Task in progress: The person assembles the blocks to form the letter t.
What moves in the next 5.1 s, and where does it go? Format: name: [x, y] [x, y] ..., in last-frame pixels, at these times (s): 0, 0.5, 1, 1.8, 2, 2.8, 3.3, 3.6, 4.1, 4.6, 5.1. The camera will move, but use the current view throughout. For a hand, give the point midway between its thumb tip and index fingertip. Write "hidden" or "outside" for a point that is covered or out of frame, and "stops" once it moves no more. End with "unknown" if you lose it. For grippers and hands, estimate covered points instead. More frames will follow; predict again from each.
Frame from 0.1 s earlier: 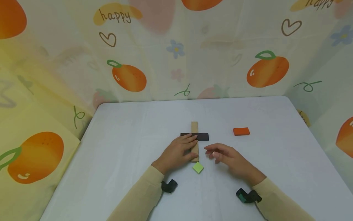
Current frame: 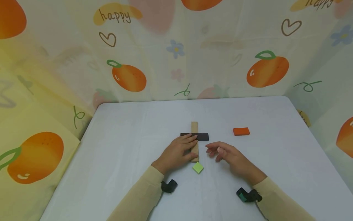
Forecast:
orange rectangular block: [242, 131] [242, 131] [242, 131] [242, 131] [242, 131] [239, 136] [240, 138] [240, 139] [234, 143] [225, 149] [219, 158]
right hand: [208, 148] [221, 135] [233, 129] [247, 123] [248, 123] [235, 135] [233, 138] [232, 138] [226, 142] [218, 149] [211, 157]

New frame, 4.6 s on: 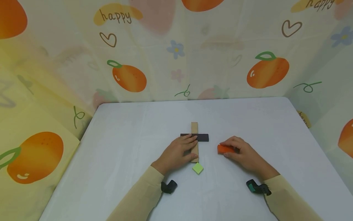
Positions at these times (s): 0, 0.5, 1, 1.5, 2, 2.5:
orange rectangular block: [226, 150] [219, 159] [215, 168] [213, 170] [213, 170] hidden
right hand: [218, 149] [211, 158] [207, 168] [204, 171] [204, 171] unknown

